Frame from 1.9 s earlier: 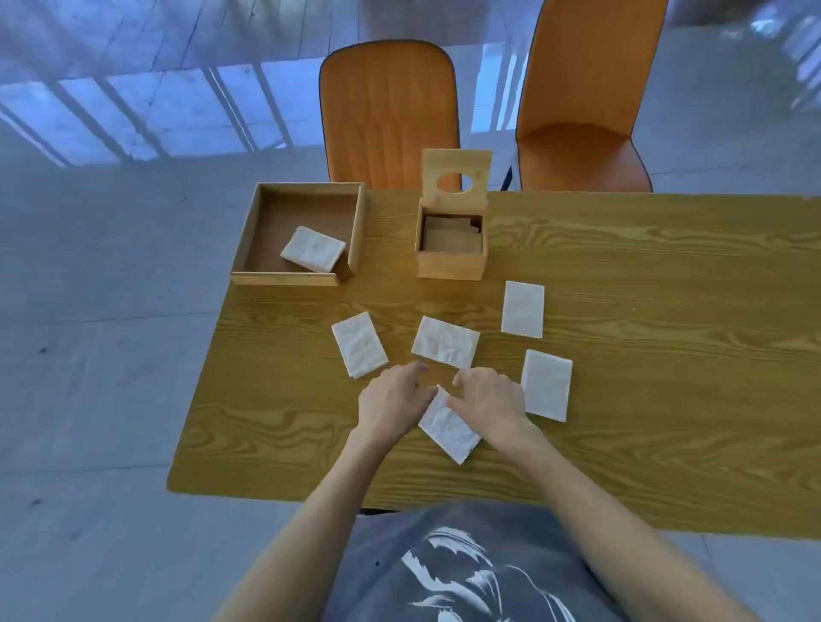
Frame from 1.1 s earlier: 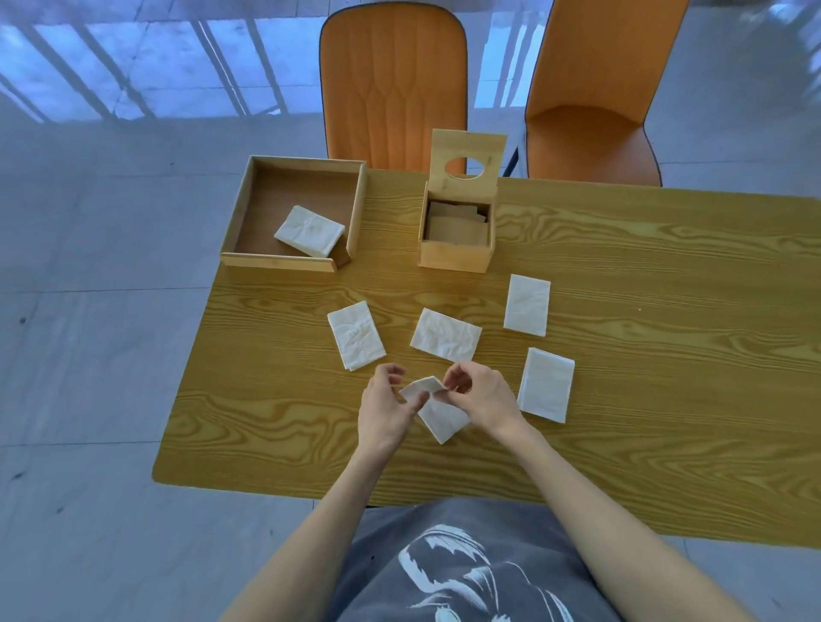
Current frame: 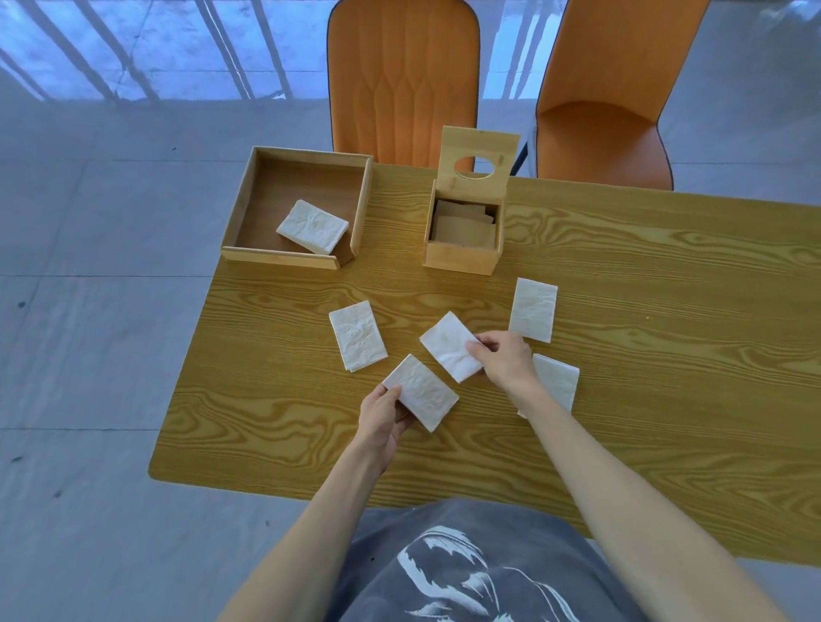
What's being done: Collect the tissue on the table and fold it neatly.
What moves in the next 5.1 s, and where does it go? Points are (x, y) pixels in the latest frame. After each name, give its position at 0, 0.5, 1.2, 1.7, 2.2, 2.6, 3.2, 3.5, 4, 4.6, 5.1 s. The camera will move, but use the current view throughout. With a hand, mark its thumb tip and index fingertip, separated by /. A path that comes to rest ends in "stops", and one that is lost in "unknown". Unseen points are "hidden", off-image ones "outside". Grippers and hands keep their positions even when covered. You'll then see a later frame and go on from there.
folded white tissue: (421, 392) (415, 395) (436, 390) (478, 390) (476, 395) (476, 395) (477, 397) (476, 386) (477, 376) (475, 378) (472, 383)
folded white tissue: (454, 346) (419, 388) hidden hidden hidden hidden hidden hidden hidden hidden hidden
folded white tissue: (553, 385) (553, 385) (553, 385) (553, 385) (542, 395) (537, 380) (484, 392) (484, 383) hidden hidden hidden
folded white tissue: (532, 309) (532, 309) (532, 309) (532, 309) (532, 309) (532, 309) (532, 309) (532, 309) (533, 307) (529, 320) (502, 360)
left hand: (400, 388)/(410, 381) (397, 381)/(418, 381) (427, 386)/(425, 379) (465, 380)/(472, 376) (457, 380)/(469, 381) (458, 381)/(468, 381) (452, 366)/(471, 376) (479, 378)/(473, 368) (470, 366)/(467, 359) (468, 370)/(465, 363) (459, 370)/(463, 367)
right hand: (469, 344)/(466, 343) (431, 389)/(433, 385) (484, 368)/(489, 365) (552, 391)/(585, 393) (550, 401)/(563, 397) (542, 386)/(560, 371) (487, 396)/(502, 355) (477, 384)/(504, 348) (541, 316)/(559, 316) (542, 328)/(548, 329) (520, 367)/(520, 366)

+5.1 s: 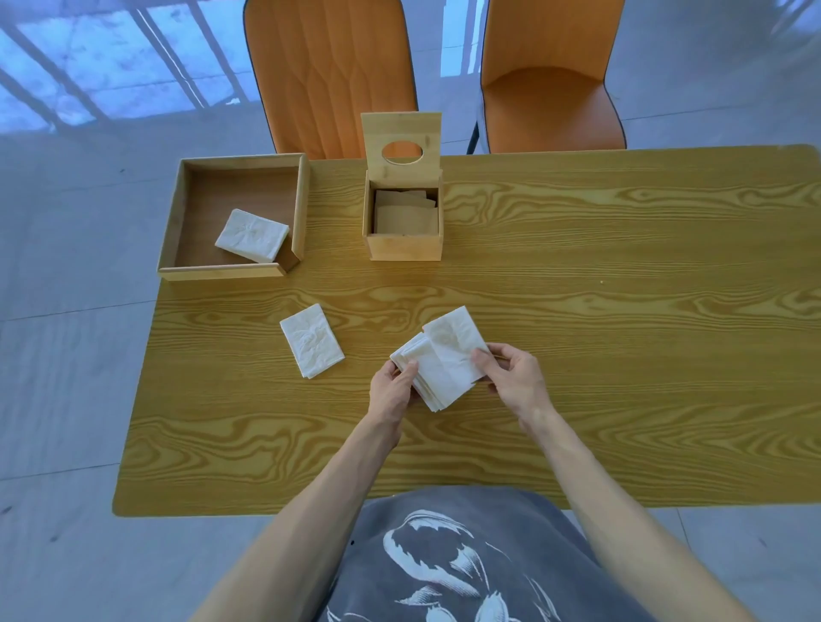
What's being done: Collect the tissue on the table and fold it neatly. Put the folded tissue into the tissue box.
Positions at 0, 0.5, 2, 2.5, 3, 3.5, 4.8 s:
folded white tissue: (430, 373) (403, 388) (298, 408) (308, 394) (354, 372) (411, 350) (406, 306)
folded white tissue: (458, 346) (411, 381) hidden hidden hidden hidden hidden
folded white tissue: (312, 340) (312, 340) (330, 333) (321, 381) hidden hidden hidden
left hand: (416, 362)/(420, 359) (396, 371)/(401, 372) (285, 405)/(285, 397) (293, 385)/(305, 379) (347, 369)/(348, 360) (392, 360)/(383, 342) (386, 303)/(380, 290)
right hand: (474, 351)/(476, 349) (427, 386)/(430, 382) (338, 343)/(341, 346) (329, 389)/(335, 390) (375, 372)/(390, 358) (424, 364)/(426, 350) (430, 307)/(433, 295)

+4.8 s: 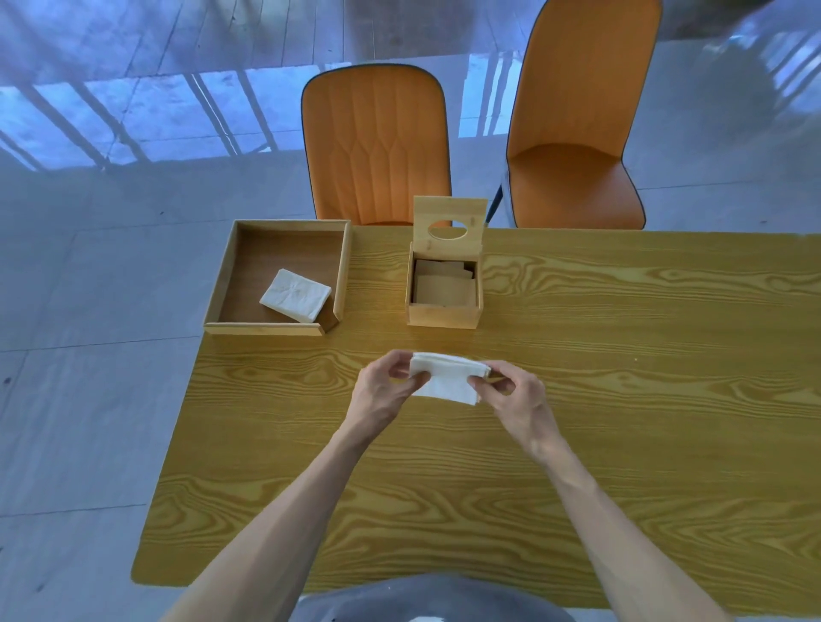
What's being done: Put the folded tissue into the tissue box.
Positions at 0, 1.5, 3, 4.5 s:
folded white tissue: (448, 378) (443, 288) stops
folded white tissue bundle: (295, 295) (295, 295) (294, 299) (384, 342)
left hand: (429, 374)/(423, 360) (417, 274)/(399, 261) (277, 294)/(271, 288) (357, 346)/(362, 334)
right hand: (471, 380)/(473, 367) (468, 279)/(484, 266) (302, 300)/(308, 290) (397, 342)/(394, 332)

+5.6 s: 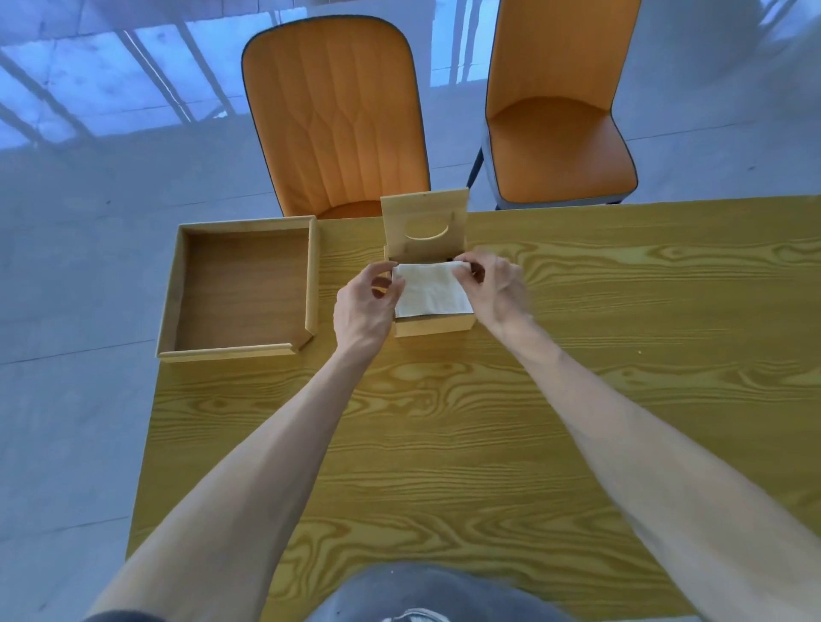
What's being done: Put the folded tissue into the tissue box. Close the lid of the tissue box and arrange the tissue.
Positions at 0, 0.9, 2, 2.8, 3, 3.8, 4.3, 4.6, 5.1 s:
wooden tissue box lid with oval slot: (426, 226) (426, 226) (429, 239) (431, 274) (431, 276) stops
left hand: (402, 272)/(396, 263) (392, 253)/(380, 247) (395, 217)/(384, 253) (404, 295)/(385, 285) (403, 301)/(384, 289) (408, 309)/(388, 286) (415, 296)/(384, 274) stops
right hand: (455, 261)/(458, 263) (476, 238)/(479, 235) (468, 211)/(471, 239) (461, 286)/(475, 273) (461, 290)/(477, 276) (456, 299)/(480, 271) (419, 278)/(422, 266) (425, 276)/(423, 276) (442, 284)/(435, 284)

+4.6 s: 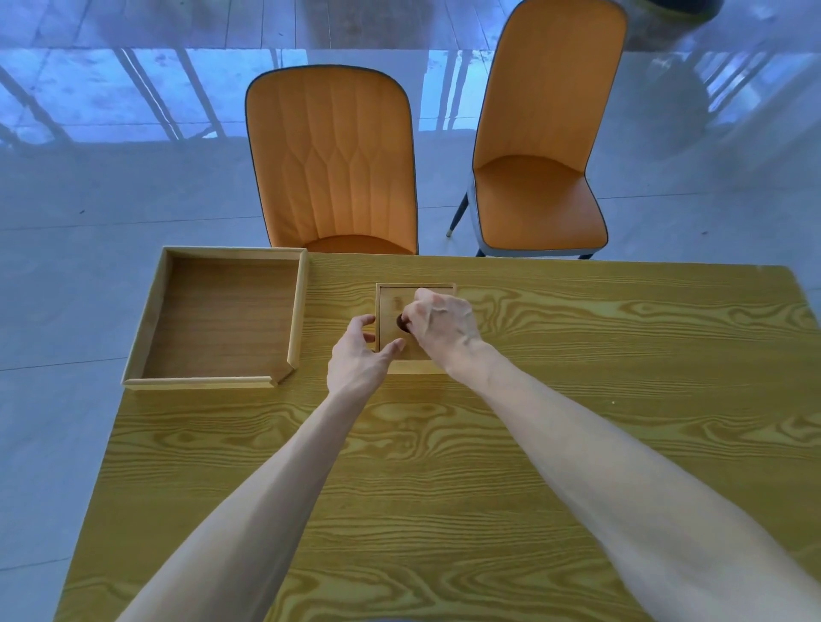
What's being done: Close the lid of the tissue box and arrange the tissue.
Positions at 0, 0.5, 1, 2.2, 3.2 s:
folded white tissue bundle: hidden hidden (415, 315) (425, 313) (433, 313)
right hand: (412, 316)/(410, 316) (428, 325)/(421, 325) (413, 323)/(419, 310) (413, 318)/(442, 291) (432, 318)/(472, 282)

